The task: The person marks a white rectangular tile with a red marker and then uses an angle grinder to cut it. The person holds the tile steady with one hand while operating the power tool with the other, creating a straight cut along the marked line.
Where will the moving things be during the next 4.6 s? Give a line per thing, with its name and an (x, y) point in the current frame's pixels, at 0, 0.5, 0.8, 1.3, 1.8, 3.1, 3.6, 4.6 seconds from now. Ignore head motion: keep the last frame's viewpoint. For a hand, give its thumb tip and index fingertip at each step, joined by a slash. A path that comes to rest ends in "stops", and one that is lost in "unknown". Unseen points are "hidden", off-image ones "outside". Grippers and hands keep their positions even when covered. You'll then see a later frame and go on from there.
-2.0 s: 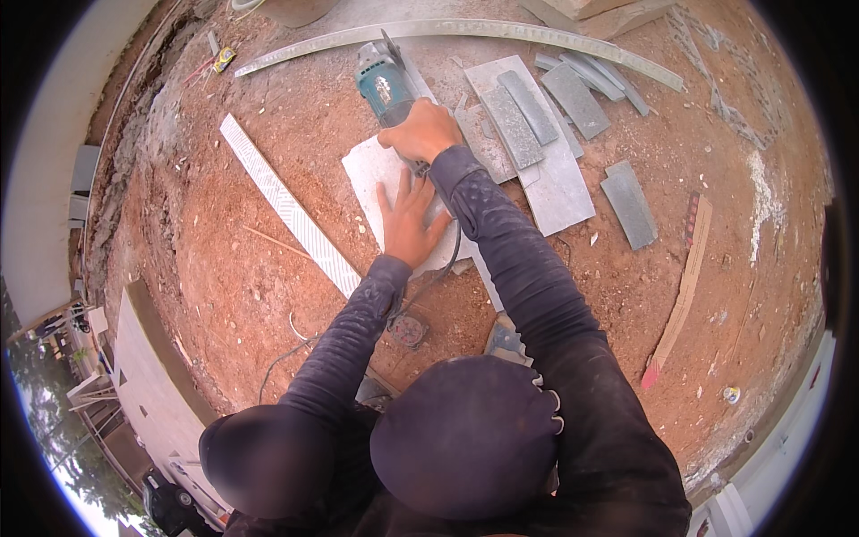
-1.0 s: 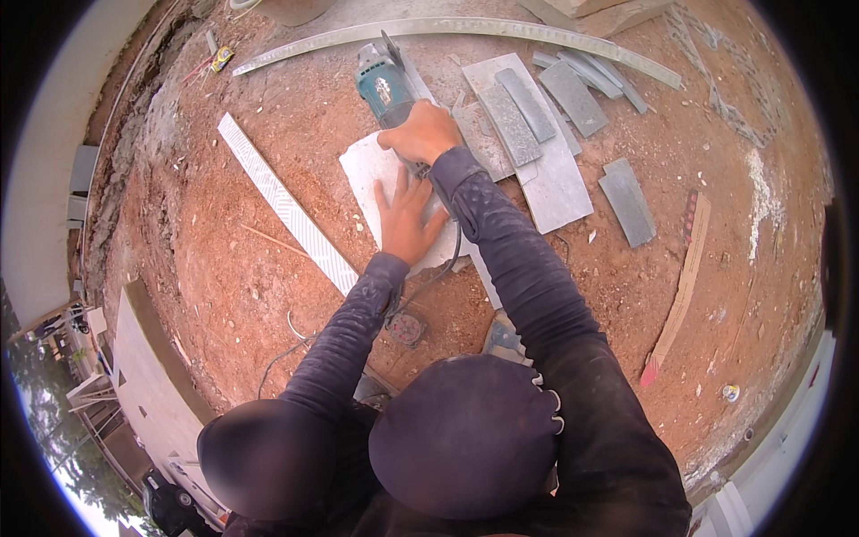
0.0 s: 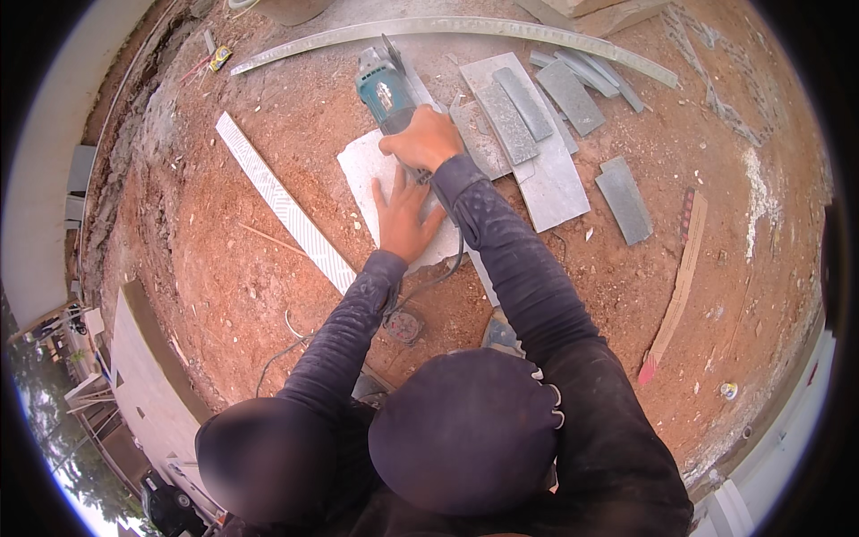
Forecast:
teal angle grinder: (385, 95) (385, 97) (388, 98) (387, 101) (390, 106) (394, 111) (395, 111) (393, 118)
long pale gray tile strip: (420, 94) (420, 94) (420, 94) (420, 94) (420, 94) (430, 116) (431, 118) (431, 125)
left hand: (443, 208)/(428, 185) (443, 207)/(429, 186) (440, 207)/(427, 186) (439, 209)/(427, 184) (439, 209)/(427, 184) (512, 336)/(505, 330) (494, 292)/(501, 295) (487, 292)/(489, 299)
right hand: (390, 149)/(413, 133) (392, 152)/(417, 134) (392, 152)/(421, 135) (394, 154)/(423, 136) (396, 157)/(425, 138) (395, 163)/(426, 144) (397, 164)/(428, 145) (396, 171)/(426, 151)

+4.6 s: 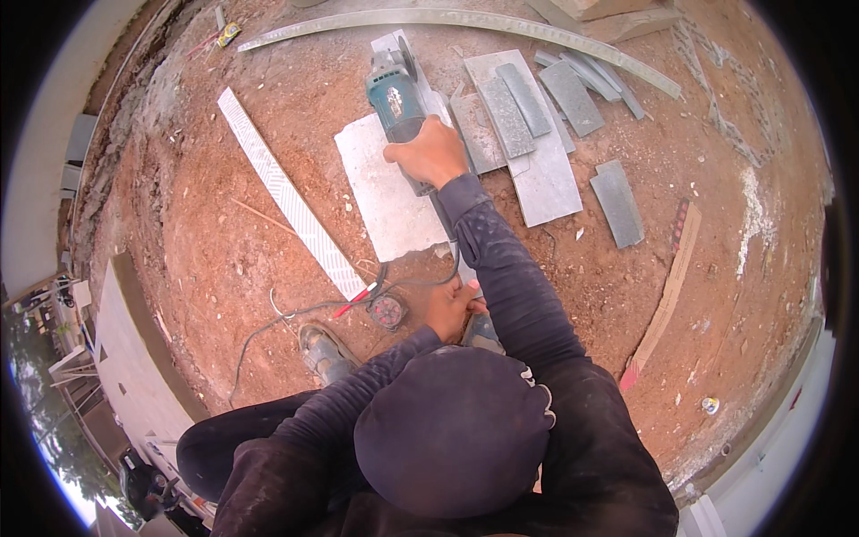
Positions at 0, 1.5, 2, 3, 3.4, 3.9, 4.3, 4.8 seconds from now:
teal angle grinder: (396, 102) (405, 116) (403, 112) (402, 122) (398, 114) (399, 115) (400, 118) (400, 123)
long pale gray tile strip: (432, 103) (440, 118) stops
left hand: (475, 283)/(476, 291) (475, 290)/(481, 299) (465, 287)/(471, 294) (459, 276)/(462, 277) stops
right hand: (394, 154)/(426, 138) (399, 166)/(436, 149) (396, 163)/(433, 148) (398, 178)/(431, 154) (391, 167)/(426, 144) (391, 168)/(426, 145) (392, 172)/(428, 150) (395, 179)/(431, 154)

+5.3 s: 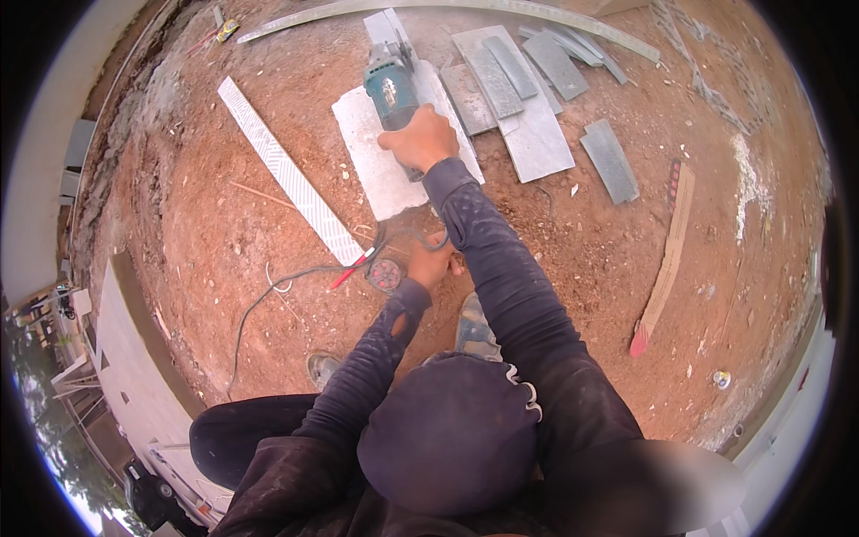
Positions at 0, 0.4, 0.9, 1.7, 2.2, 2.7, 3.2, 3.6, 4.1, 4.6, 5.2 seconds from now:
left hand: (454, 234)/(461, 244) (453, 236)/(461, 244) (454, 236)/(463, 243) (454, 236)/(464, 243) (456, 241)/(463, 248) (411, 213)/(414, 215) (446, 230)/(456, 220) (444, 232)/(453, 223) (446, 226)/(454, 229) stops

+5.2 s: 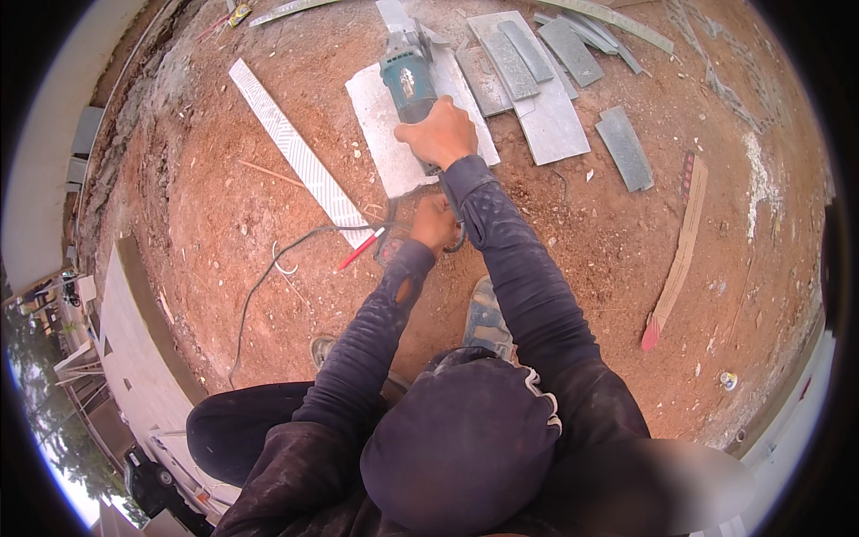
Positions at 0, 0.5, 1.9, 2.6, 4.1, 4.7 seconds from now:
teal angle grinder: (409, 83) (409, 84) (414, 93) (417, 101) (425, 118) (430, 125)
long pale gray tile strip: (442, 81) (441, 82) (449, 92) (451, 100) (455, 111) (458, 118)
left hand: (464, 208)/(470, 212) (463, 211)/(471, 210) (462, 208)/(470, 203) (463, 209)/(466, 207) (447, 204)/(461, 196) (448, 200)/(460, 196)
right hand: (403, 132)/(440, 115) (406, 136)/(443, 117) (411, 149)/(446, 128) (415, 156)/(450, 137) (423, 174)/(459, 157) (434, 184)/(463, 165)

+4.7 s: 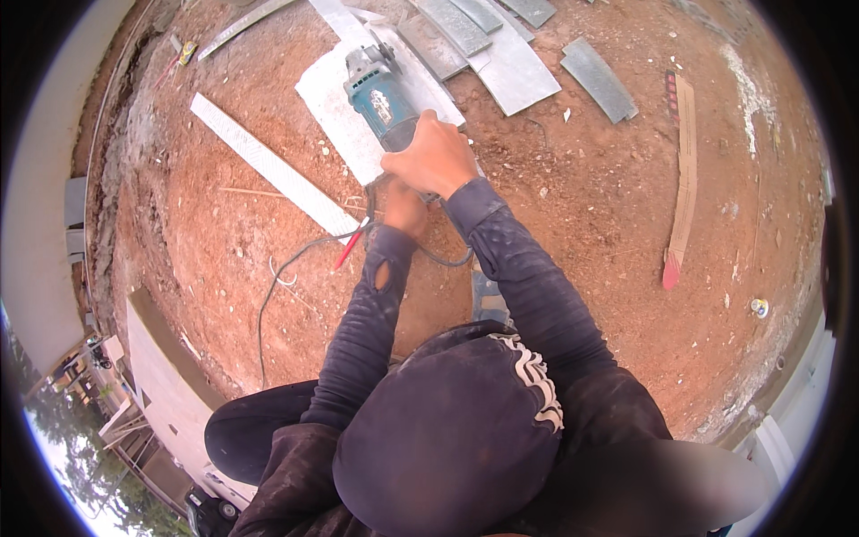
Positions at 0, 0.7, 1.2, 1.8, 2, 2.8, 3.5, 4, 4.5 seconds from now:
teal angle grinder: (381, 103) (387, 112) (392, 122) (398, 131) (401, 135) (411, 149) (420, 162) (426, 175) (435, 180)
right hand: (399, 161)/(426, 135) (400, 169)/(434, 141) (409, 177)/(438, 150) (415, 187)/(446, 158) (411, 189)/(447, 162) (426, 203)/(457, 177) (435, 220)/(464, 190) (444, 231)/(473, 199) (448, 238)/(477, 206)

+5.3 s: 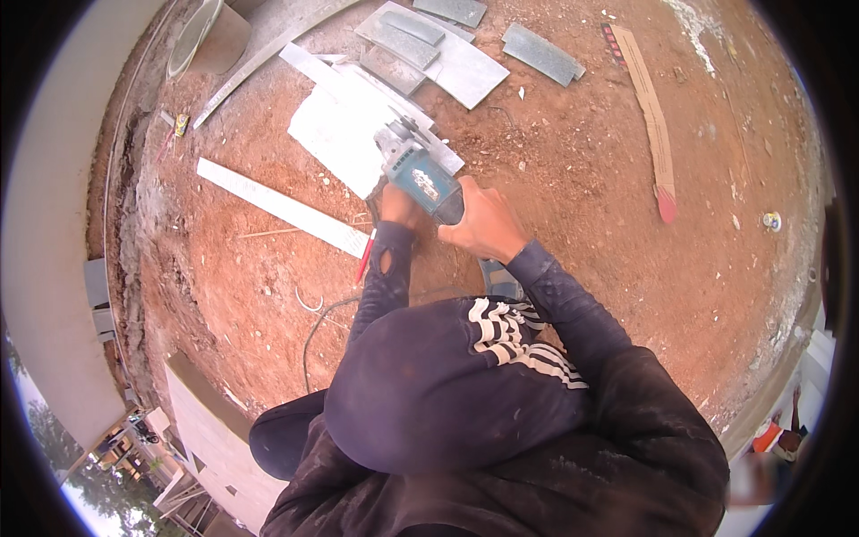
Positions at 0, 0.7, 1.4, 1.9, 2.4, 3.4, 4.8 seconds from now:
teal angle grinder: (423, 180) (472, 109) (432, 166) (412, 177) (414, 178) (411, 174) (423, 187)
long pale gray tile strip: (377, 105) (371, 100) (370, 99) (354, 102) (354, 104) (357, 101) hidden
left hand: (404, 168)/(415, 163) (386, 128)/(339, 97) (375, 130)/(337, 93) (346, 128)/(321, 91) (349, 128)/(322, 92) (355, 128)/(324, 92) unknown
right hand: (443, 226)/(462, 192) (485, 173)/(496, 138) (454, 217)/(469, 177) (439, 228)/(456, 194) (438, 227)/(455, 192) (435, 225)/(455, 189) (447, 235)/(467, 205)

